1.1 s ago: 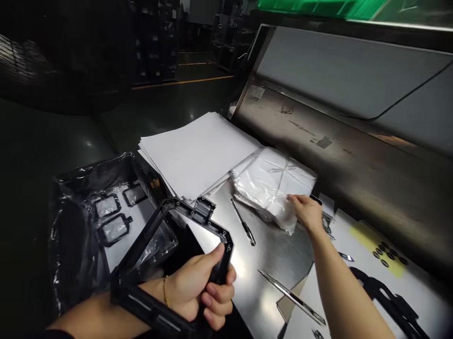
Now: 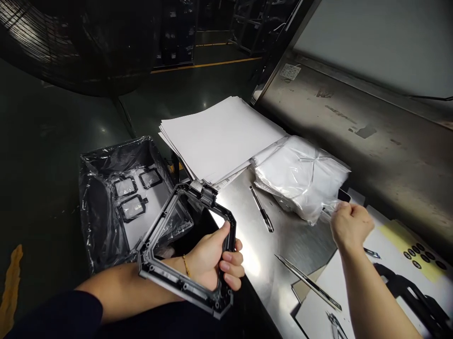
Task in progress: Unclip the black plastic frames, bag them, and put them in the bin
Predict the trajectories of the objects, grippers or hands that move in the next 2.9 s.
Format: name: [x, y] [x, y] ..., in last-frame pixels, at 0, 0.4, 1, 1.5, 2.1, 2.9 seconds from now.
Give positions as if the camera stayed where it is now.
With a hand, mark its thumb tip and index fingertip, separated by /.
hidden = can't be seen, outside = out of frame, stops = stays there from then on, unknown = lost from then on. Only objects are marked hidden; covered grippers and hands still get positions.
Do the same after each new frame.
black plastic frame: [188, 250] [186, 240] [192, 247] [184, 270] [168, 284] [155, 252]
clear plastic bag: [322, 207] [294, 235] [243, 269] [232, 243] [213, 277] [162, 240]
left hand: [228, 220]/[237, 245] [241, 228]/[242, 243] [240, 247]/[236, 252] [193, 225]/[197, 223] [182, 247]/[182, 245] [144, 219]/[158, 242]
right hand: [344, 200]/[333, 207] [283, 239]/[279, 248] [259, 269]/[259, 272] [260, 230]/[256, 239] [188, 310]/[182, 317] [131, 266]/[128, 269]

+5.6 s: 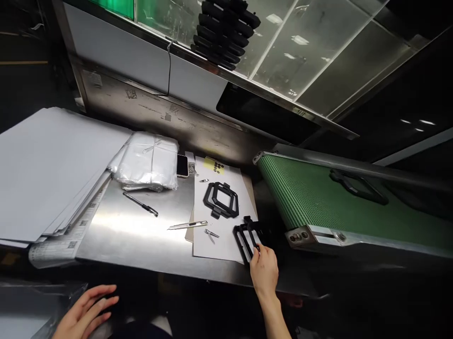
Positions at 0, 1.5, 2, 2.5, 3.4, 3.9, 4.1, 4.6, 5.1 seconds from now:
black plastic frame: [248, 242] outside [86, 337] [77, 328] [29, 313] [21, 327] [74, 313] outside outside
clear plastic bag: hidden hidden hidden hidden [134, 164] [153, 170] [153, 199] [124, 295] outside
metal nail clipper: [212, 234] [188, 291] [199, 254] [204, 238] stops
right hand: [254, 247]/[252, 244] [181, 317]/[173, 302] unknown

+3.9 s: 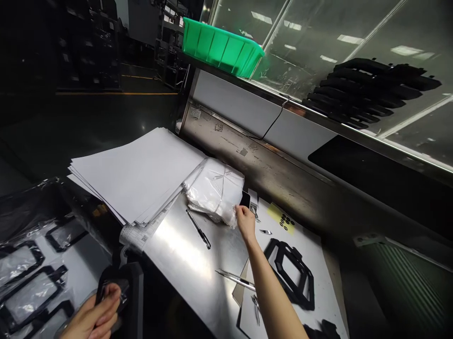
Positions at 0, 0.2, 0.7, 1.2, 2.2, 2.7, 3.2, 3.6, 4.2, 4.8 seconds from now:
black plastic frame: [122, 301] [143, 312] outside outside outside outside outside outside outside outside
clear plastic bag: [221, 200] [222, 235] [181, 330] outside outside outside outside outside outside outside
left hand: [117, 285]/[122, 293] [144, 283]/[150, 289] [144, 323]/[140, 319] [127, 338]/[122, 334] [103, 332]/[100, 337] outside outside outside outside outside
right hand: [232, 204]/[229, 207] [209, 241]/[208, 253] outside outside [176, 335]/outside outside outside outside outside outside

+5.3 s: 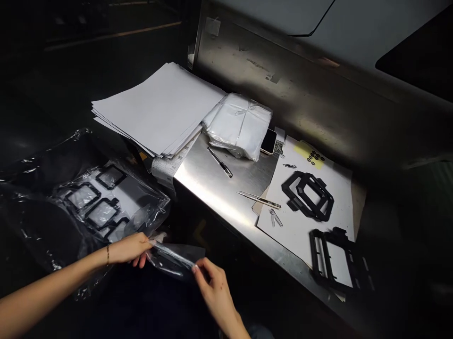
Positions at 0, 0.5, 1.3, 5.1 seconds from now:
black plastic frame: [161, 282] [169, 270] [173, 248] hidden
clear plastic bag: [177, 259] [186, 239] [178, 236] hidden
left hand: [159, 242]/[148, 260] [170, 224]/[163, 234] [162, 232]/[167, 234] unknown
right hand: [193, 267]/[194, 277] [214, 235]/[207, 236] [178, 278]/[172, 284] [269, 145]/[265, 151]

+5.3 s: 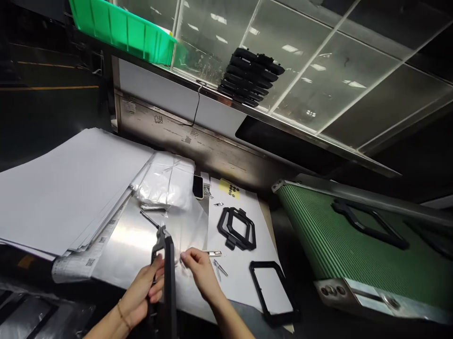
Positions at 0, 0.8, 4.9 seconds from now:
clear plastic bag: [185, 235] [227, 336] outside
right hand: [182, 251]/[183, 264] [265, 336]/outside outside

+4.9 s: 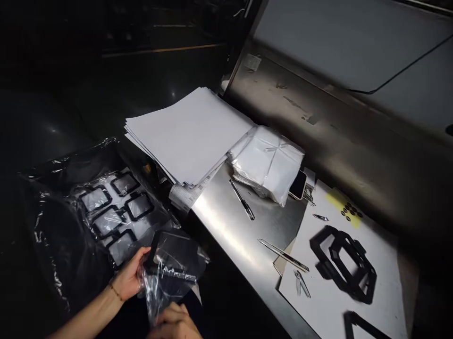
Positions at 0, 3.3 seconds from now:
large white paper sheet: [190, 134] [115, 215]
left hand: [154, 245]/[157, 248] [95, 236]/[98, 237]
right hand: outside [149, 238]/[144, 239]

